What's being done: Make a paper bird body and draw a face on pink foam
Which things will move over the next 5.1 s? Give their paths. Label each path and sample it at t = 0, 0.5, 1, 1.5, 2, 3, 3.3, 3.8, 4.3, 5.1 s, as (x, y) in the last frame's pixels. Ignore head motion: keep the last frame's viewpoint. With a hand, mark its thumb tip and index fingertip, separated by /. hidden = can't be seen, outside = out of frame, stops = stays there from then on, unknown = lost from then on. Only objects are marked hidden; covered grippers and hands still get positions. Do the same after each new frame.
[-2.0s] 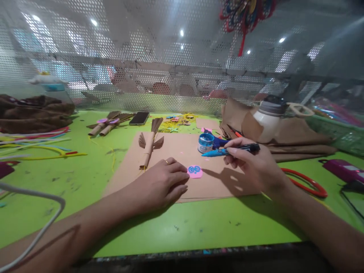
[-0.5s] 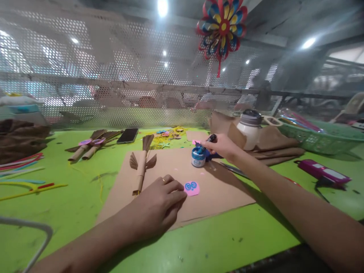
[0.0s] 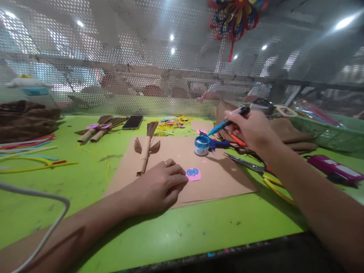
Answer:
black marker with blue-painted tip: (228, 122) (220, 159) (216, 163) (214, 165) (214, 166) (213, 167) (213, 167) (214, 167) stops
right hand: (225, 115)/(230, 123) (219, 147)/(218, 156) (214, 156)/(215, 164) (211, 158)/(213, 165) (213, 164)/(212, 166) (212, 165)/(211, 167) (212, 165)/(211, 167) (213, 166)/(212, 170) stops

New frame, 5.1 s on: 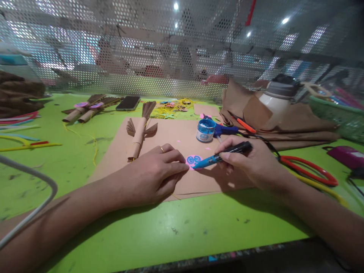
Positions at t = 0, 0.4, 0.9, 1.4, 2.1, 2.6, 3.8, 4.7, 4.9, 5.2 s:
right hand: (220, 155)/(220, 158) (223, 149)/(223, 151) (220, 151)/(220, 153) (221, 151)/(221, 153) (222, 151)/(220, 150) (221, 153)/(219, 153) (224, 150)/(222, 150) (224, 155)/(221, 155) stops

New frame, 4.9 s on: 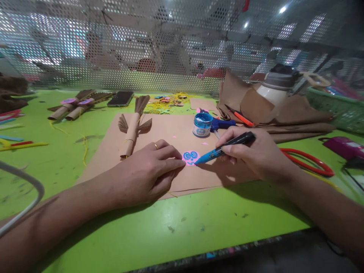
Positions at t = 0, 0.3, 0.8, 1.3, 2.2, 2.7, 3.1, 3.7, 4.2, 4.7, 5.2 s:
right hand: (222, 149)/(218, 150) (223, 147)/(220, 148) (220, 149)/(217, 150) (221, 146)/(220, 148) (220, 145)/(219, 145) (216, 141)/(219, 145) (225, 142)/(222, 141) (219, 137)/(218, 141) (215, 144)/(219, 146) (215, 146)/(219, 147) (216, 146)/(223, 150)

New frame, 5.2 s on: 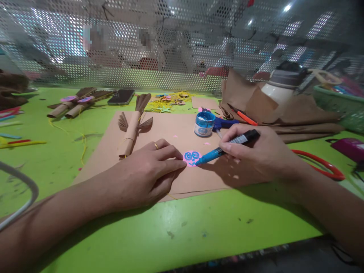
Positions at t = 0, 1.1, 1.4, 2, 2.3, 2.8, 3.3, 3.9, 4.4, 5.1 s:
black marker with blue-painted tip: (227, 149) (229, 147) (229, 147) (230, 145) (229, 146) (225, 145) (229, 142) (223, 142) (221, 145) (223, 142)
right hand: (219, 146)/(226, 151) (220, 144)/(226, 149) (220, 144)/(227, 150) (220, 141)/(227, 147) (219, 136)/(228, 146) (219, 132)/(231, 149) (226, 121)/(225, 136) (219, 132)/(227, 145) (215, 135)/(226, 152) (217, 133)/(227, 149)

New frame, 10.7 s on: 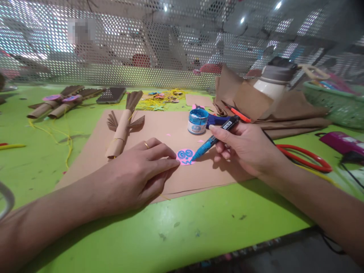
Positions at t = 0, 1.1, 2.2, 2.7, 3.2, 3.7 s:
black marker with blue-painted tip: (215, 140) (215, 140) (227, 129) (237, 118) (240, 107) (208, 105)
left hand: (171, 172)/(182, 169) (172, 172)/(183, 170) (171, 171)/(183, 170) (169, 172)/(181, 171) (166, 174)/(178, 175) (165, 175)/(175, 175)
right hand: (211, 128)/(218, 142) (211, 128)/(216, 140) (222, 116)/(226, 132) (236, 107)/(236, 121) (242, 97)/(238, 104) (201, 102)/(208, 110)

